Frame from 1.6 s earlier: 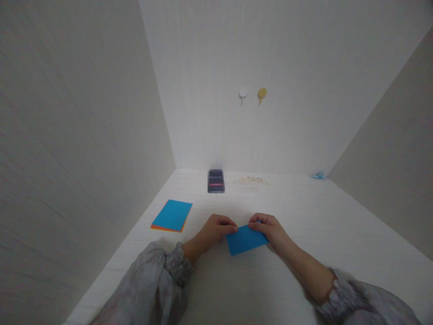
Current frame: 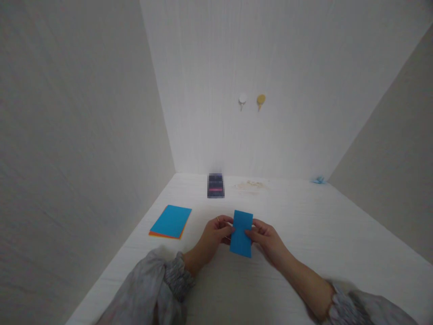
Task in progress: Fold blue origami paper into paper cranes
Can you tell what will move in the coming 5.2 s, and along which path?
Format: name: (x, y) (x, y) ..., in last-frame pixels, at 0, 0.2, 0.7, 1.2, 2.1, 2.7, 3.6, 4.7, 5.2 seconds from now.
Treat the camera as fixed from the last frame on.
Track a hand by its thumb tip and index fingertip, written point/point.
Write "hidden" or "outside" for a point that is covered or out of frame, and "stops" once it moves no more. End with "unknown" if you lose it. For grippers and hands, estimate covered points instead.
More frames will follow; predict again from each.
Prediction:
left hand: (236, 228)/(234, 224) (236, 228)/(235, 225) (231, 217)/(237, 222) (236, 223)/(237, 228) (240, 233)/(239, 226) (240, 230)/(236, 229) (241, 230)/(237, 230) (242, 230)/(240, 233) (236, 225)/(235, 228)
right hand: (245, 231)/(240, 225) (246, 231)/(241, 226) (251, 229)/(244, 224) (250, 229)/(242, 224) (247, 228)/(244, 230) (249, 228)/(246, 231) (248, 227)/(247, 232) (250, 226)/(251, 235) (248, 224)/(245, 228)

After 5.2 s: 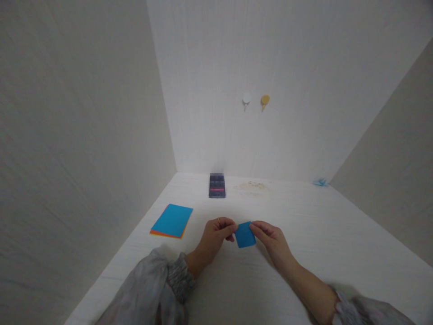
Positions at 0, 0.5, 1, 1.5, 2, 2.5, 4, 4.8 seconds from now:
folded blue origami paper: (245, 235) (248, 241) (238, 242) (218, 220) (237, 240) (232, 233) (238, 231) (243, 227)
left hand: (237, 226)/(236, 229) (242, 230)/(241, 229) (242, 231)/(238, 233) (220, 210)/(218, 212) (238, 226)/(235, 229) (231, 221)/(227, 222) (240, 229)/(238, 228) (234, 218)/(241, 219)
right hand: (251, 226)/(246, 229) (251, 228)/(248, 236) (242, 235)/(242, 245) (258, 228)/(257, 237) (243, 231)/(243, 238) (249, 228)/(247, 230) (250, 230)/(246, 218) (245, 235)/(237, 221)

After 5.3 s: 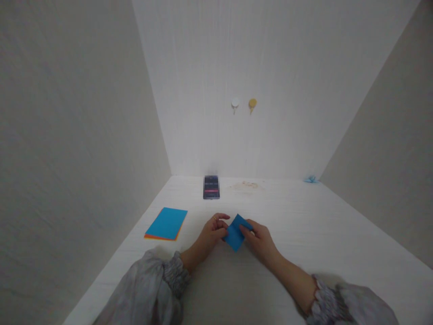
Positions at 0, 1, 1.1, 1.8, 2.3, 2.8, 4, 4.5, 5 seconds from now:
folded blue origami paper: (237, 232) (233, 247) (233, 248) (233, 257) stops
left hand: (229, 233)/(230, 219) (228, 238)/(230, 237) (228, 238)/(229, 237) (229, 249)/(237, 244) (229, 249)/(237, 249) (229, 249)/(237, 250) (230, 248)/(235, 253) stops
right hand: (241, 226)/(236, 227) (241, 236)/(235, 235) (241, 237)/(236, 238) (246, 245)/(238, 244) (248, 249)/(238, 251) (249, 250)/(235, 248) (248, 253)/(237, 253) (249, 254)/(235, 251) (252, 254)/(239, 250)

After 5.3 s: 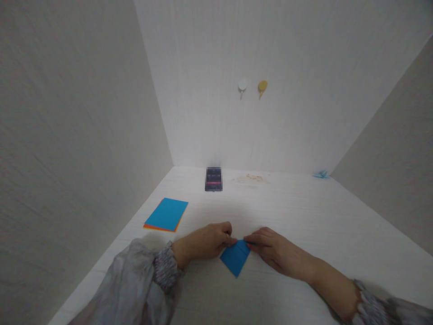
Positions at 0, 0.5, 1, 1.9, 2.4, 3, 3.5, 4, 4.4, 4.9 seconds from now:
left hand: (232, 244)/(235, 249) (231, 245)/(235, 249) (231, 250)/(243, 251) stops
right hand: (257, 252)/(243, 249) (256, 257)/(241, 252) (255, 256)/(241, 254) (257, 257)/(242, 253) (268, 244)/(257, 223) (260, 243)/(253, 243) (263, 243)/(254, 242) (260, 249)/(251, 243) (261, 251)/(252, 241) (262, 252)/(251, 243)

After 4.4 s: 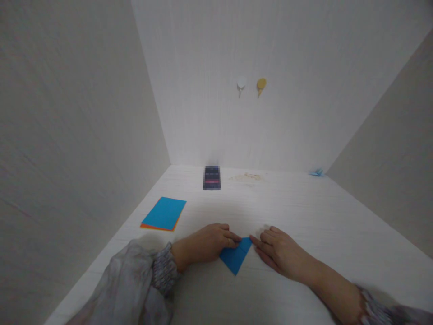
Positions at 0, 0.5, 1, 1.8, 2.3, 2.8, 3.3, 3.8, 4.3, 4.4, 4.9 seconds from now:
right hand: (258, 249)/(249, 240) (259, 250)/(248, 241) (258, 250)/(247, 241) (260, 245)/(255, 247) (257, 251)/(248, 240) (254, 248)/(247, 247) (257, 247)/(250, 245) (258, 246)/(252, 246) (255, 246)/(252, 249) (254, 247)/(251, 249) (256, 247)/(248, 243)

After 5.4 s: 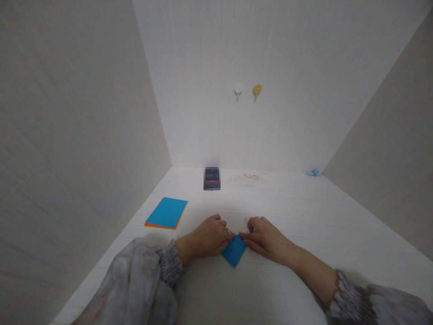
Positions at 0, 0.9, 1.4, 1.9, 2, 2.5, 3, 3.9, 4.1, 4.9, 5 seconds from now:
folded blue origami paper: (234, 249) (236, 248) (236, 247) (239, 225) (237, 227) (234, 241) (242, 242) (243, 236) stops
left hand: (230, 241)/(230, 243) (232, 239)/(229, 244) (235, 237)/(242, 231) (236, 226)/(236, 224) (236, 227)/(236, 225) (230, 230)/(236, 230) (232, 248)/(242, 245) (237, 248)/(239, 239) stops
right hand: (246, 242)/(241, 238) (246, 238)/(246, 235) (244, 240)/(244, 235) (247, 228)/(243, 226) (248, 230)/(242, 228) (241, 246)/(239, 246) (253, 245)/(238, 245) (248, 232)/(245, 222) (248, 233)/(244, 232) (251, 241)/(239, 237) (251, 242)/(239, 238)

